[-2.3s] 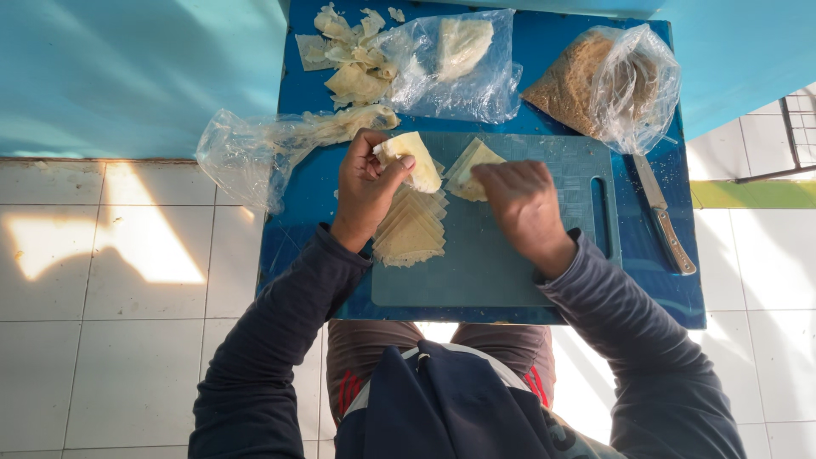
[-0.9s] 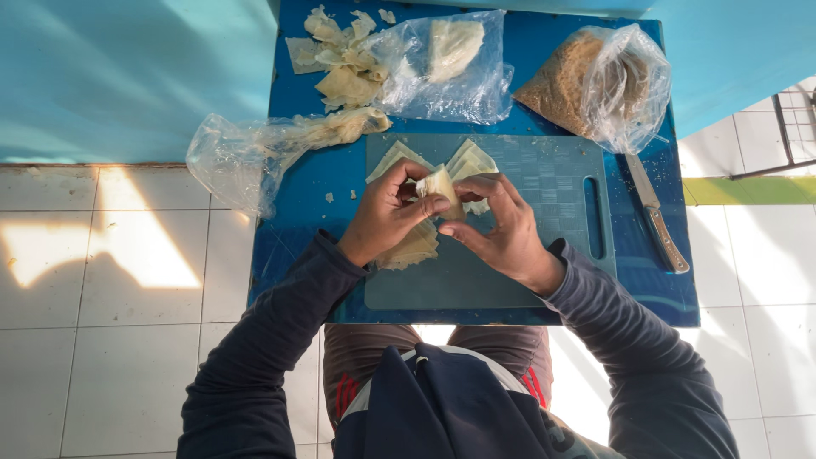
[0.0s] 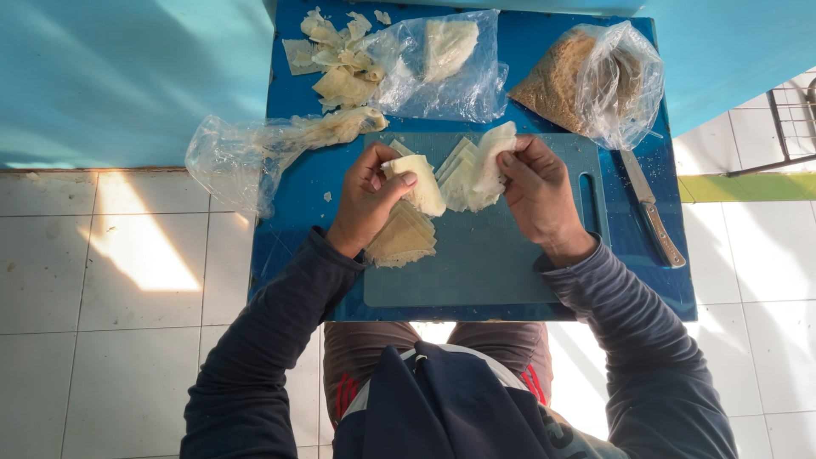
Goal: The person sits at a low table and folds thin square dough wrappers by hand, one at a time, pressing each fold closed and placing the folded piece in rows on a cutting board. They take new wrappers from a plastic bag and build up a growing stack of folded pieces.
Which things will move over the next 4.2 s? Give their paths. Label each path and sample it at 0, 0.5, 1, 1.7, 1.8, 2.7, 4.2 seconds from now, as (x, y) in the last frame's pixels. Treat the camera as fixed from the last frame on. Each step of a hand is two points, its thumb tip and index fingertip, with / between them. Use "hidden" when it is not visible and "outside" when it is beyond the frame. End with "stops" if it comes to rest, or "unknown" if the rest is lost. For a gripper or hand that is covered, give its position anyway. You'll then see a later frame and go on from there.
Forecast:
stack of thin dough wrappers: (417, 181) (407, 171) (407, 172) (421, 179) (430, 181) (443, 205) (413, 180)
thin pale dough wrapper: (491, 163) (471, 182) stops
thin pale dough wrapper: hidden hidden hidden hidden hidden (459, 203) (514, 161)
left hand: (411, 177)/(402, 170) (397, 163)/(389, 156) (401, 166)/(392, 160) (415, 175)/(407, 167) (422, 184)/(416, 173) (441, 209)/(436, 194) (402, 180)/(394, 170)
right hand: (506, 157)/(499, 147) (497, 163)/(489, 156) (472, 215)/(461, 195) (467, 217)/(463, 200) (469, 207)/(471, 192) (469, 203)/(466, 193) (537, 154)/(532, 142)

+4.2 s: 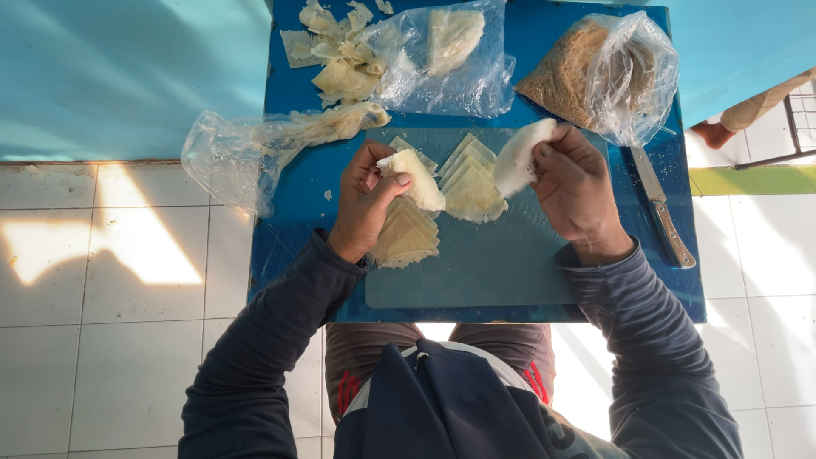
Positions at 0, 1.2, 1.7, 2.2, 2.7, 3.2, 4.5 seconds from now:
stack of thin dough wrappers: (416, 177) (421, 180) (449, 200) (444, 202) (448, 210) (445, 210) (409, 176)
thin pale dough wrapper: (520, 157) (470, 198) (478, 183) (478, 183) hidden hidden hidden
left hand: (405, 177)/(397, 166) (414, 180)/(406, 169) (444, 216)/(445, 196) (444, 214)/(441, 199) (444, 213)/(438, 199) (446, 213)/(436, 202) (393, 172)/(386, 165)
right hand: (544, 150)/(539, 137) (465, 229)/(462, 208) (460, 219)/(472, 195) (460, 222)/(465, 203) (472, 210)/(465, 202) (483, 198)/(473, 195) (482, 224)/(475, 203)

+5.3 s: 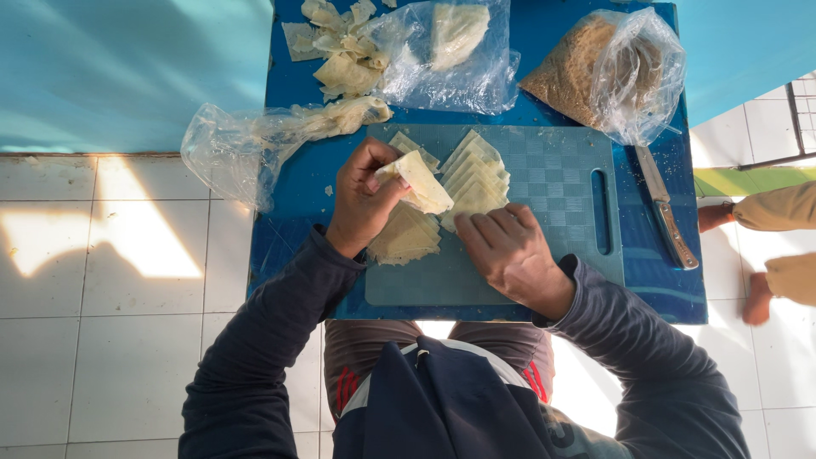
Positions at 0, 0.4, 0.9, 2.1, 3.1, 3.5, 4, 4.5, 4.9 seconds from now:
stack of thin dough wrappers: (420, 180) (445, 212) (440, 212) (418, 185) (449, 213) (421, 186) (418, 183) (419, 184) (426, 187)
thin pale dough wrapper: hidden hidden (480, 205) (472, 213) (483, 231) (483, 231) hidden hidden hidden
thin pale dough wrapper: hidden hidden hidden hidden (478, 202) (530, 178) (471, 218) (471, 220) (471, 233)
left hand: (405, 181)/(395, 173) (444, 222)/(433, 207) (434, 211)/(422, 201) (408, 177)/(398, 173) (447, 218)/(435, 203) (414, 177)/(407, 173) (407, 174)/(400, 170) (408, 177)/(401, 172) (419, 180)/(412, 174)
right hand: (469, 239)/(464, 217) (440, 246)/(460, 199) (498, 192)/(490, 186) (473, 244)/(467, 227) (487, 200)/(485, 191) (541, 175)/(541, 163) (484, 244)/(476, 220) (477, 250)/(468, 225) (461, 258)/(469, 227)

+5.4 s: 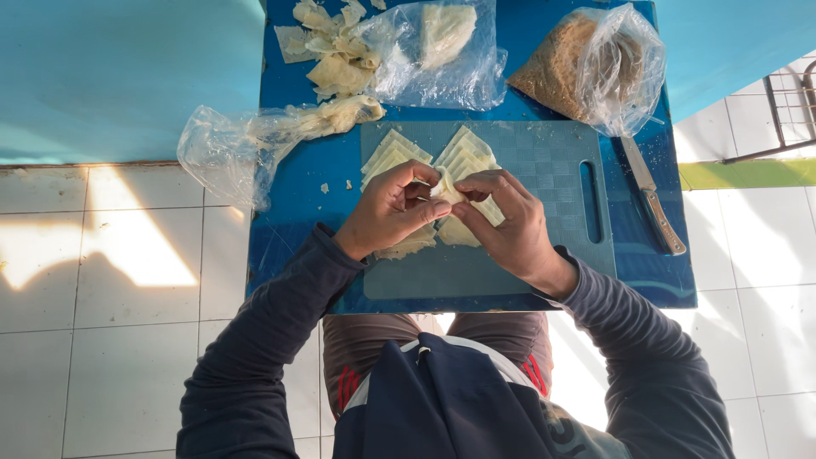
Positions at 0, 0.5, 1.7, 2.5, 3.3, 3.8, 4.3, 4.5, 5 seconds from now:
stack of thin dough wrappers: (444, 189) (439, 194) (437, 195) (416, 185) (432, 192) (441, 211) (442, 211) (441, 210) (415, 189)
thin pale dough wrapper: hidden hidden (495, 170) (470, 226) (469, 243) stops
thin pale dough wrapper: hidden hidden hidden hidden hidden (459, 210) (465, 207) (475, 194) (527, 193)
left hand: (441, 209)/(440, 190) (445, 209)/(438, 195) (424, 193)/(418, 187) (410, 178)/(402, 173) (439, 201)/(433, 189) (445, 212)/(437, 197) (444, 213)/(433, 199) (436, 209)/(425, 197) (412, 184)/(399, 175)
right hand: (452, 211)/(461, 184) (450, 221)/(458, 201) (523, 167)/(518, 160) (473, 260)/(464, 231) (437, 222)/(451, 194) (471, 207)/(462, 199) (483, 197)/(474, 192) (498, 188)/(490, 183) (545, 192)/(539, 189)

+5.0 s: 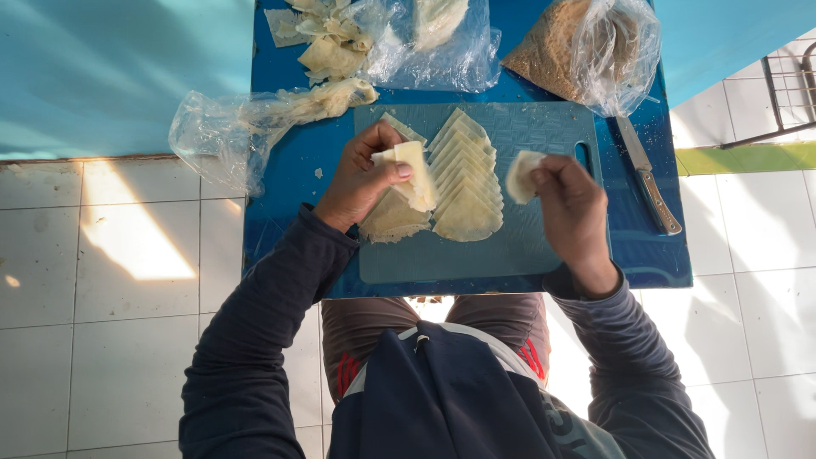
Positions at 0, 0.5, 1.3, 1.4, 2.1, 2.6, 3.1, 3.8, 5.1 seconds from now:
stack of thin dough wrappers: (411, 173) (410, 173) (433, 190) (433, 190) (415, 180) (414, 176) (427, 183) (444, 184) (413, 161)
thin pale dough wrapper: (523, 176) (465, 219) (464, 227) (464, 227) (464, 227) hidden hidden hidden hidden
thin pale dough wrapper: hidden hidden hidden hidden (499, 197) (465, 229) (449, 242) stops
left hand: (408, 169)/(394, 160) (405, 170)/(391, 161) (432, 199)/(426, 186) (434, 206)/(432, 187) (414, 173)/(405, 164) (412, 167)/(402, 159) (424, 179)/(419, 169) (435, 185)/(442, 177) (389, 148)/(387, 149)
right hand: (541, 175)/(535, 172) (467, 250)/(460, 219) (442, 230)/(461, 190) (437, 220)/(451, 186) (513, 198)/(510, 191) (469, 262)/(458, 233) (456, 258)/(462, 226) (451, 211)/(459, 190) (500, 180)/(493, 169)

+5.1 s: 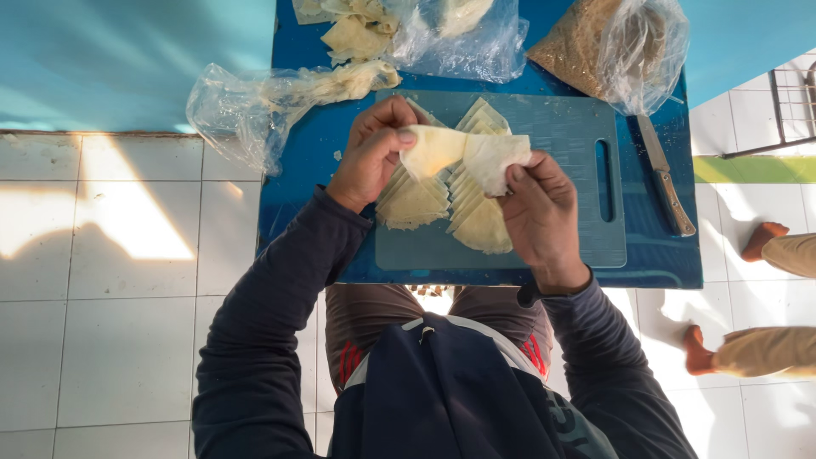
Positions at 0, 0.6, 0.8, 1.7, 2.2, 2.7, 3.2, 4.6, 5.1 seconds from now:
stack of thin dough wrappers: (431, 149) (393, 109) (398, 109) (430, 130) (456, 152) (459, 152) (454, 156) (412, 107) (418, 103)
thin pale dough wrapper: (495, 161) (447, 172) (421, 200) (412, 219) (412, 219) (412, 219) (412, 219) hidden hidden
left hand: (408, 135)/(406, 136) (366, 88)/(366, 93) (371, 86)/(370, 89) (416, 111)/(414, 114) (448, 161)/(455, 148) (454, 164)/(452, 157) (454, 162)/(444, 158) (408, 94)/(403, 80) (402, 86)/(408, 82)
right hand: (517, 173)/(511, 161) (468, 185)/(457, 171) (430, 234)/(417, 201) (444, 195)/(454, 175) (473, 165)/(481, 153) (448, 185)/(466, 155) (460, 181)/(461, 151) (430, 236)/(416, 207) (419, 268)/(399, 228)

